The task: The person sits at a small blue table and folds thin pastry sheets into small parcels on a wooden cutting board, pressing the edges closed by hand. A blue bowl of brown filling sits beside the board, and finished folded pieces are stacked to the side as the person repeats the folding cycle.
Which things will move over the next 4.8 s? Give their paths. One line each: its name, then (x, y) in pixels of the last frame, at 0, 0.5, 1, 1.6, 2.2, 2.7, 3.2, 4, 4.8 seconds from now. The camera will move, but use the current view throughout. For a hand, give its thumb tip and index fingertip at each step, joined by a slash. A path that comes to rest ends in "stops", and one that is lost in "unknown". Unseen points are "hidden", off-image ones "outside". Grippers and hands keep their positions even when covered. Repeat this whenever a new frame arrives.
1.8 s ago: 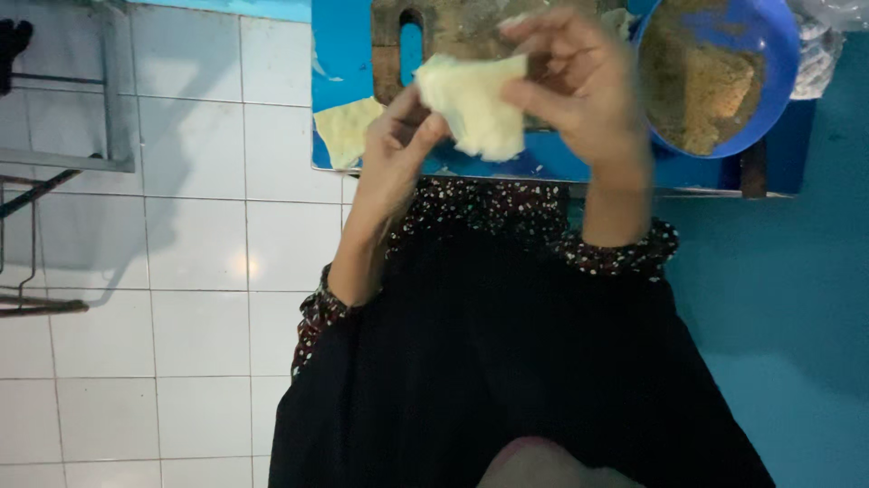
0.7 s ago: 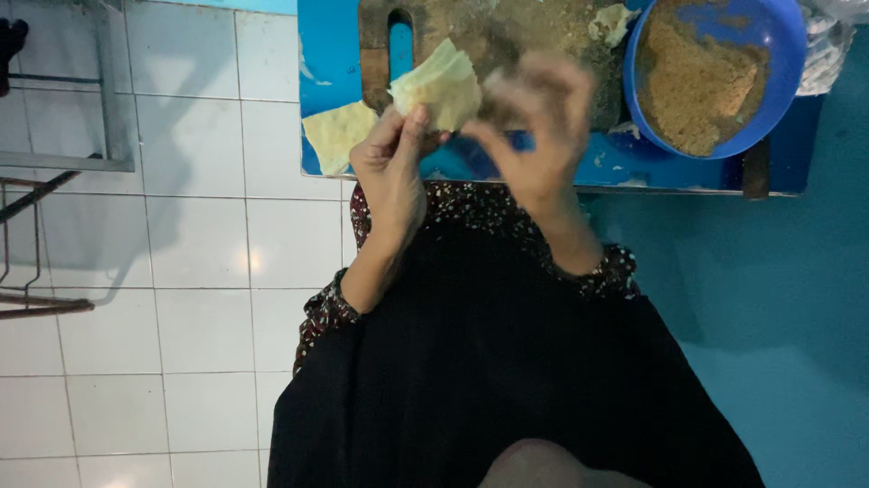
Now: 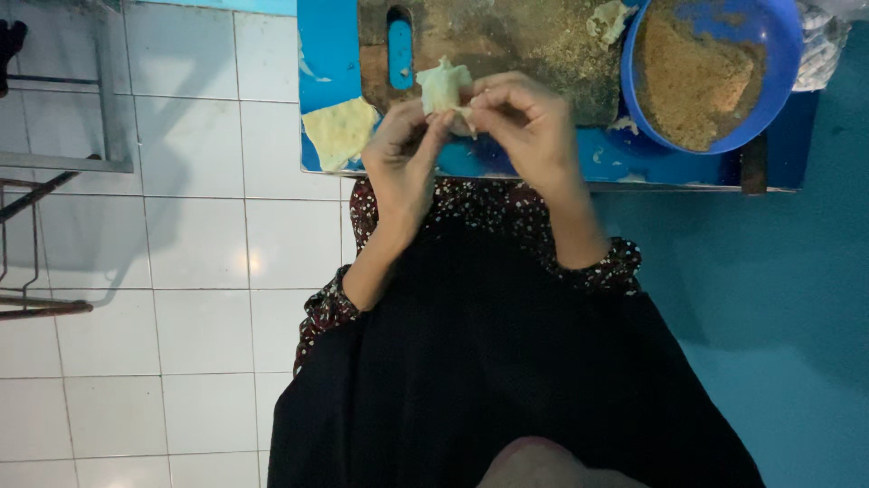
stack of pale yellow pastry sheets: (443, 92) (439, 93) (353, 107) (421, 96) (419, 114) (373, 117) (411, 111) (423, 122) (443, 133)
thin pastry sheet: hidden (466, 117) (545, 15) (467, 34) stops
thin pastry sheet: hidden hidden hidden hidden (499, 90) (465, 65) (464, 66) hidden hidden
thin pastry sheet: hidden hidden hidden hidden hidden hidden hidden (468, 93) (474, 68)
left hand: (448, 120)/(444, 107) (441, 112)/(437, 107) (337, 111)/(336, 111) (409, 116)/(418, 113) (415, 119)/(391, 88) (361, 115)/(320, 75) (391, 113)/(367, 83) (431, 119)/(400, 86) (443, 128)/(422, 106)
right hand: (471, 117)/(471, 106) (483, 107)/(479, 102) (525, 43)/(531, 33) (448, 127)/(456, 103) (520, 74)/(509, 63) (478, 83)/(482, 80) (463, 97)/(472, 74) (479, 106)/(474, 94) (482, 119)/(479, 110)

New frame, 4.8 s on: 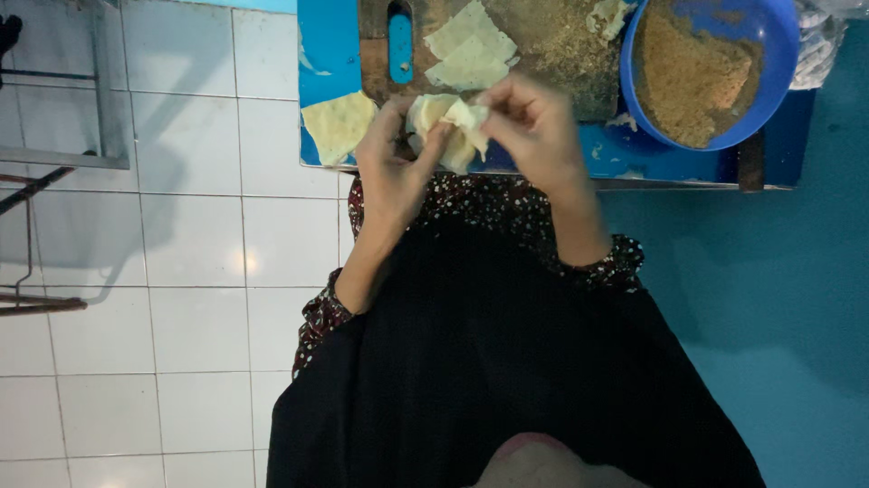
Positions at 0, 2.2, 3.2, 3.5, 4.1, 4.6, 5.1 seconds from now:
stack of pale yellow pastry sheets: (443, 127) (339, 121) stops
thin pastry sheet: (474, 64) (484, 61) (468, 61) (458, 76) (458, 76) (458, 76) (466, 82)
left hand: (443, 123)/(421, 102) (478, 100)/(466, 59) (461, 101)/(453, 63) (411, 100)/(406, 75) (422, 100)/(404, 83) (431, 99)/(415, 97) (439, 99)/(426, 95)

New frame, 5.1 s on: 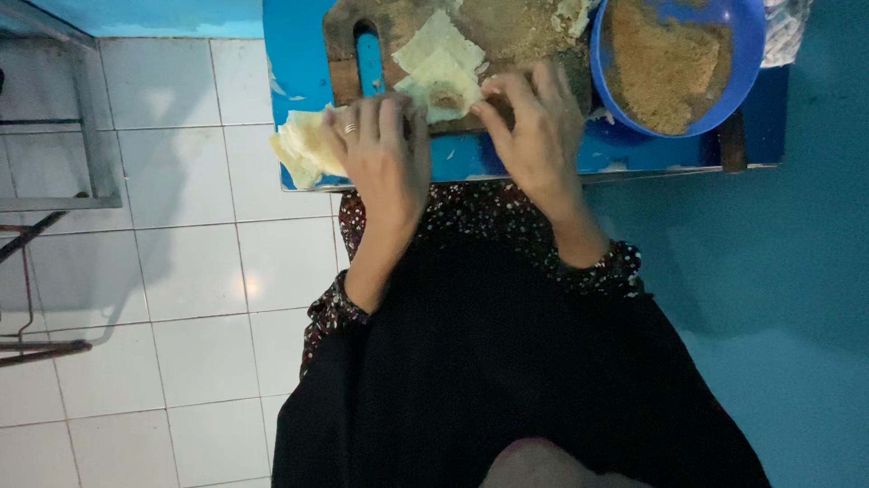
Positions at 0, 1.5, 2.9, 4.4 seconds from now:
thin pastry sheet: (441, 91) (436, 77) stops
left hand: (417, 110)/(404, 107) (425, 103)/(419, 99) (421, 98)/(412, 96) (405, 101)/(408, 96)
right hand: (478, 106)/(495, 89) (458, 105)/(461, 85) (454, 98)/(461, 90) (458, 89)/(460, 84)

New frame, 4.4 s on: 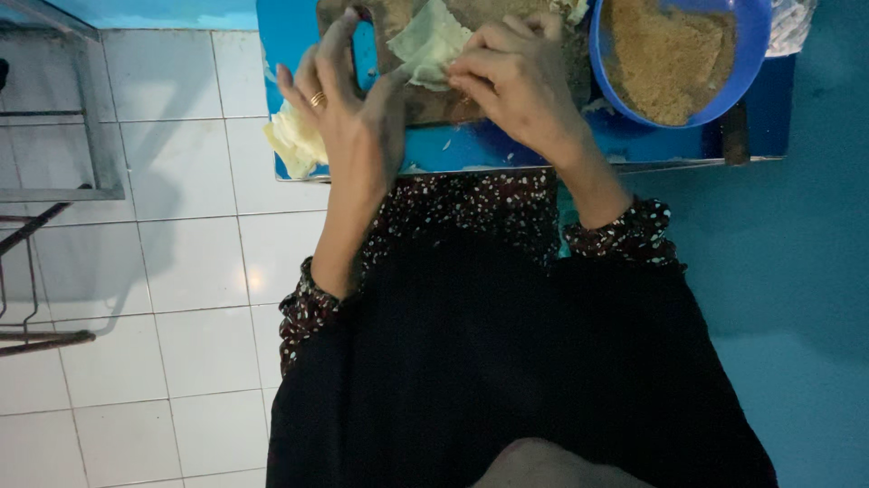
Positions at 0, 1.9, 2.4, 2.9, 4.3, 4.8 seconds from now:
left hand: (402, 91)/(405, 86) (420, 86)/(406, 64) (422, 74)/(410, 71) (398, 83)/(384, 79) (421, 75)/(406, 70) (426, 66)/(420, 37)
right hand: (456, 79)/(458, 74) (438, 24)/(458, 6) unknown

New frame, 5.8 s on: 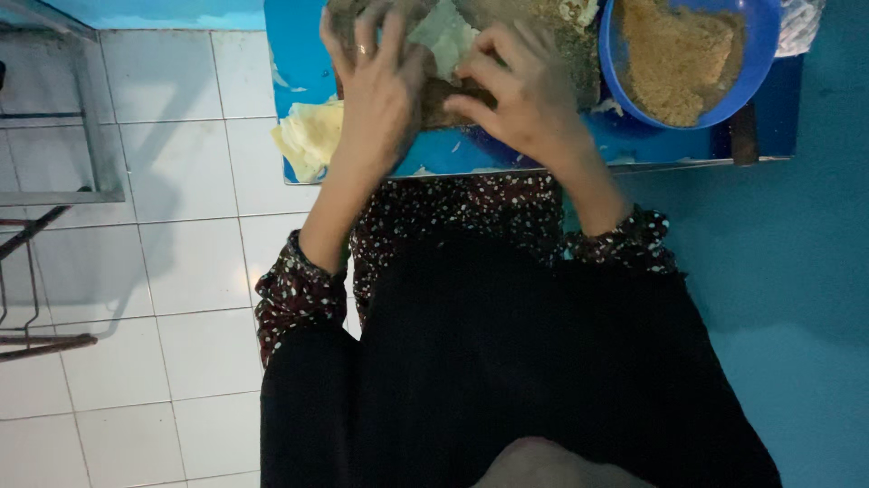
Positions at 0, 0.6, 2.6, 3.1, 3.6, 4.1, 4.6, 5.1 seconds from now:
thin pastry sheet: hidden hidden (480, 41) (480, 41) (480, 41) (480, 41) (480, 41) (437, 84)
left hand: (421, 73)/(419, 63) (417, 70)/(416, 59) (410, 47)/(400, 36) (405, 24)/outside (435, 14)/outside (402, 92)/(404, 78) (402, 84)/(407, 68) (413, 86)/(416, 67)
right hand: (458, 97)/(470, 75) (460, 78)/(471, 66) unknown

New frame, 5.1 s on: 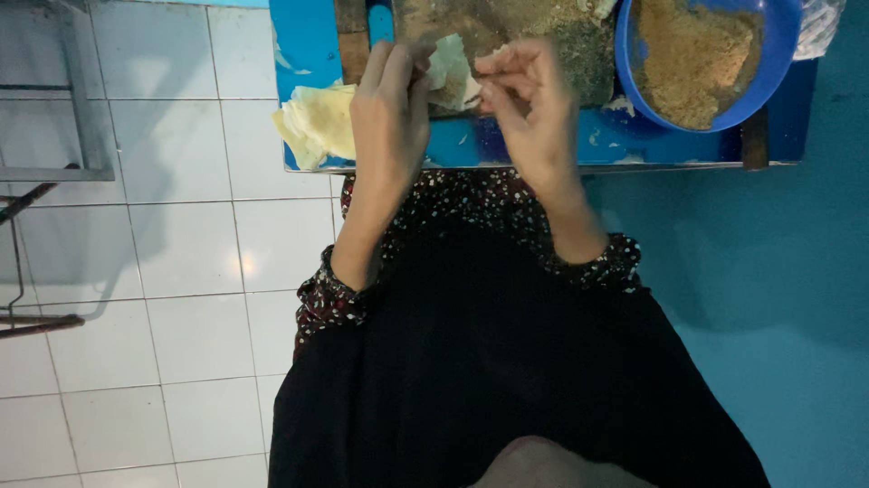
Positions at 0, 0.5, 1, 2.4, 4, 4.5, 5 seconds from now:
stack of pale yellow pastry sheets: (322, 121) (322, 121) (322, 121) (322, 121) (322, 121) (340, 120) (350, 115)
thin pastry sheet: (451, 75) (444, 70) (441, 71) (444, 66) hidden (461, 17) hidden
left hand: (421, 75)/(425, 55) (424, 74)/(422, 51) (401, 98)/(414, 73) (422, 66)/(418, 49) (373, 48)/(346, 2) (339, 126)/(319, 93) (347, 118)/(328, 64)
right hand: (487, 84)/(498, 57) (458, 88)/(472, 71) (444, 118)/(458, 90) (455, 75)/(467, 66) unknown

